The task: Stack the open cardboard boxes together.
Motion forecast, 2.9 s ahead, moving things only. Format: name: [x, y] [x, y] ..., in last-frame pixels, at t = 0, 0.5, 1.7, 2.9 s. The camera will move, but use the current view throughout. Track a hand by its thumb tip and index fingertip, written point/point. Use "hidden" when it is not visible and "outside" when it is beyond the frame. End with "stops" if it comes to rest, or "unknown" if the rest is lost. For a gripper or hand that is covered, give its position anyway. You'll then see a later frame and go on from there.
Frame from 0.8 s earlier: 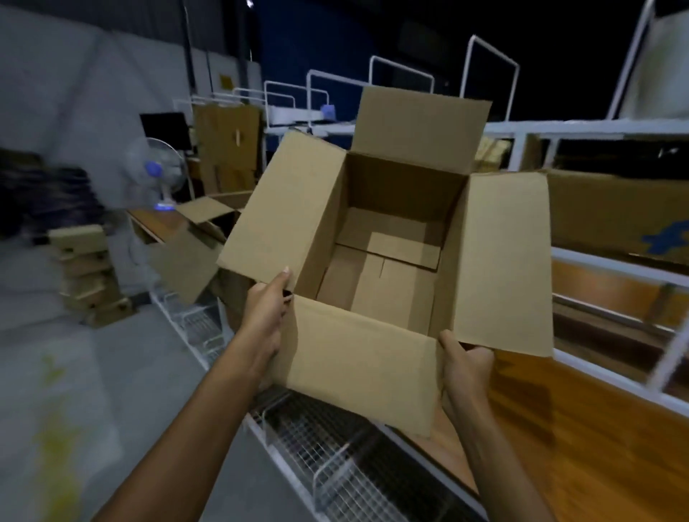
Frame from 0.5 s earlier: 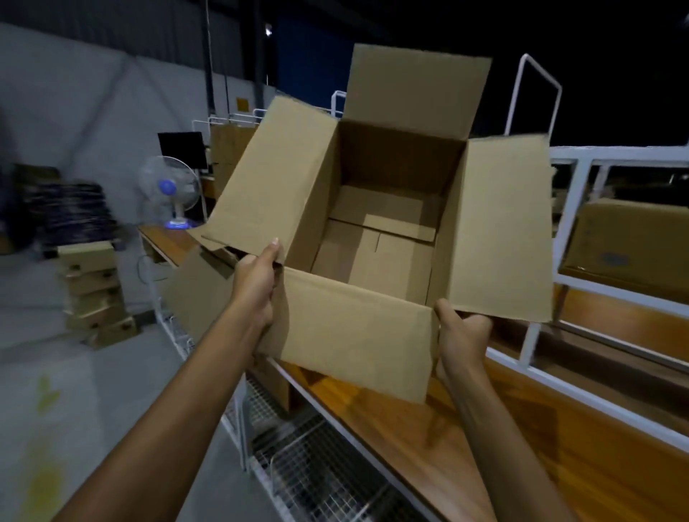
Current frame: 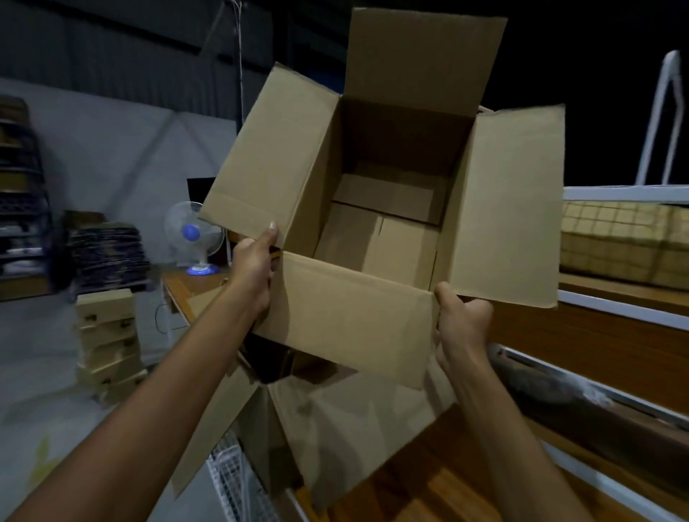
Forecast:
open brown cardboard box: [382, 210] [327, 210] [267, 263] [256, 287]
left hand: [273, 223]/[276, 238] [264, 216]/[266, 224] [247, 253]/[248, 258] [248, 286]/[250, 300]
right hand: [435, 286]/[438, 300] [353, 257]/[356, 271] [277, 281]/[281, 286] [253, 292]/[263, 306]

